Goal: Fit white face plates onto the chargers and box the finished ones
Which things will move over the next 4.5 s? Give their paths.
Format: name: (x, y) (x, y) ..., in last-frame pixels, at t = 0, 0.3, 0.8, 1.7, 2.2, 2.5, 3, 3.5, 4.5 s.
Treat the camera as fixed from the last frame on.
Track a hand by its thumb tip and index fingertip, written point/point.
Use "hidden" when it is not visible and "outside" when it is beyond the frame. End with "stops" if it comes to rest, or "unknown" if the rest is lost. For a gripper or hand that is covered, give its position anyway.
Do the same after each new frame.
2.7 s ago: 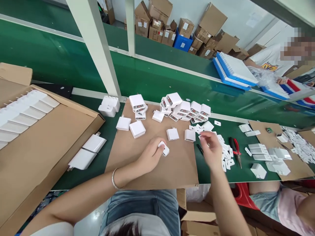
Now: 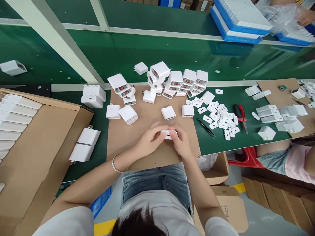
white charger: (168, 134) (169, 133) (170, 134) (170, 133) (157, 123) (126, 110) stops
white charger: (168, 113) (168, 113) (168, 113) (168, 113) (168, 113) (168, 113) (168, 113) (168, 117) (171, 128)
white face plate: hidden hidden hidden hidden hidden hidden hidden (208, 113) (172, 130)
left hand: (169, 133)/(174, 131) (170, 135)/(175, 128) (171, 142)/(178, 135) (169, 136)/(174, 127) (157, 130)/(155, 116) (130, 116)/(121, 104) (163, 125)/(165, 108) (165, 117)/(171, 112) (165, 123)/(173, 126)
right hand: (169, 131)/(169, 135) (174, 131)/(170, 134) (175, 139)/(173, 137) (169, 135)/(172, 136) (176, 126)/(171, 126) (173, 125)/(173, 132) (206, 115)/(201, 107) (206, 114)/(203, 108) (174, 135)/(168, 124)

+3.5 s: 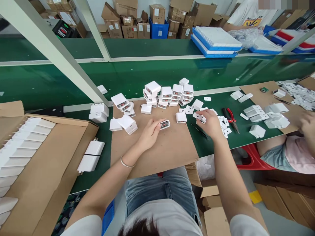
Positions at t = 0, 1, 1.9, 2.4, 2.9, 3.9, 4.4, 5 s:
white charger: (164, 125) (166, 133) (165, 133) stops
white face plate: (200, 118) (166, 134) (165, 134) (165, 134) (165, 133) (163, 134) (164, 132) (164, 132)
left hand: (160, 125)/(166, 120) (160, 129)/(168, 131) (162, 131)/(168, 128) (161, 131)/(167, 127) (160, 132)/(167, 128) (158, 133)/(165, 127) (160, 132)/(167, 127) (160, 131)/(167, 126)
right hand: (198, 119)/(195, 114) (169, 138)/(162, 129) (175, 127)/(168, 127) (169, 129)/(167, 127) (171, 127)/(166, 128) (167, 129)/(164, 126) (168, 128)/(166, 126) (170, 131)/(168, 129)

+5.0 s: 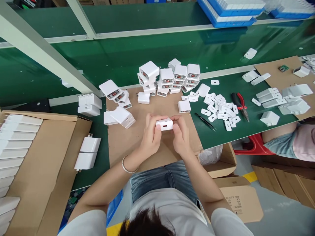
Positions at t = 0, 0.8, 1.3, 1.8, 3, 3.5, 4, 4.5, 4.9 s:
white charger: (164, 125) (169, 126) (170, 128) stops
white face plate: (165, 126) (169, 127) (170, 129) (172, 129) (174, 129) (173, 130) (173, 128) stops
left hand: (160, 126)/(167, 119) (167, 126)/(174, 122) (159, 117)/(173, 123) (172, 128)/(178, 125) (173, 128)/(177, 123) (173, 129)/(179, 126) (168, 123)/(176, 123) (170, 125)/(177, 121) (171, 126)/(176, 121)
right hand: (172, 125)/(169, 122) (172, 124)/(172, 130) (172, 126)/(174, 131) (174, 127)/(174, 129) (174, 128)/(176, 131) (175, 127)/(176, 131) (174, 124)/(176, 131) (176, 123)/(173, 128) (173, 124)/(173, 129)

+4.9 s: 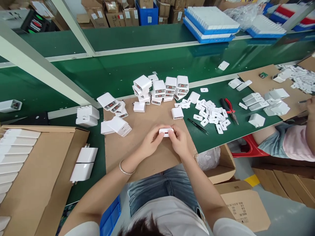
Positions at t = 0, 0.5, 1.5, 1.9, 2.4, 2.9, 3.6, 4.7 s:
white charger: (166, 132) (164, 132) (166, 137) (169, 136) (166, 135) (165, 138) (109, 127) (122, 124)
white charger: (154, 77) (154, 77) (172, 76) (205, 79) (176, 113) stops
bunch of white chargers: (121, 127) (121, 127) (121, 127) (121, 127) (121, 127) (121, 127) (116, 132) (125, 126)
white face plate: (166, 134) (164, 134) (167, 139) (171, 139) hidden hidden hidden hidden
left hand: (165, 133)/(170, 127) (163, 132)/(168, 130) (165, 133)/(170, 134) (168, 136)/(170, 132) (171, 144)/(165, 129) (170, 148)/(167, 131) (120, 139)/(101, 124) (135, 144)/(118, 132)
right hand: (167, 130)/(168, 135) (167, 131)/(170, 137) (173, 80)/(169, 73) (197, 84)/(205, 81) (173, 119)/(179, 114) (167, 139)/(166, 131) (106, 132)/(113, 123) (119, 129)/(126, 122)

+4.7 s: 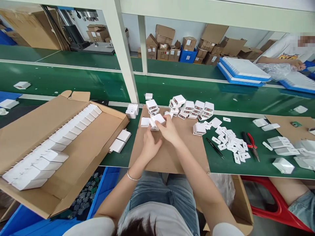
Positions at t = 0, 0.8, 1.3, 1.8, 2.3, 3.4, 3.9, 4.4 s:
bunch of white chargers: (156, 123) (165, 127) (170, 135) (171, 137) (167, 134) (67, 146) (76, 137) (73, 134)
left hand: (160, 138)/(152, 125) (158, 134)/(157, 126) (164, 140)/(168, 128) (166, 142)/(167, 123) (159, 140)/(162, 128) (74, 152)/(60, 137) (85, 141)/(85, 134) (86, 137)/(82, 130)
right hand: (156, 122)/(161, 119) (170, 128)/(169, 123) (180, 134)/(175, 133) (182, 135)/(179, 131) (168, 138)/(166, 127) (87, 147)/(83, 141) (94, 137)/(89, 130) (170, 144)/(167, 142)

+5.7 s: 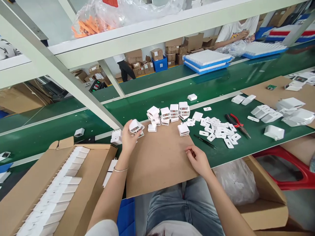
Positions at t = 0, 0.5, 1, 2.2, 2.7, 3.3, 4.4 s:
small stack of open white chargers: (136, 127) (168, 136) stops
white charger: (140, 133) (140, 133) (146, 134) (152, 144) (153, 149) (153, 149) (156, 150)
white charger: hidden (140, 135) (149, 138) hidden (152, 140) stops
white face plate: hidden hidden hidden (210, 126) (162, 144) (154, 150) (157, 151)
left hand: (142, 130)/(135, 121) (164, 143)/(157, 126) (150, 139)/(147, 128) (154, 147)/(154, 139) (155, 154)/(157, 145) (149, 155)/(159, 147) (153, 146)/(160, 148)
right hand: (188, 150)/(185, 151) (189, 151)/(186, 151) (194, 147)/(190, 146) (204, 128)/(208, 122) (166, 148)/(166, 145) (160, 155)/(155, 151) (162, 147)/(162, 146)

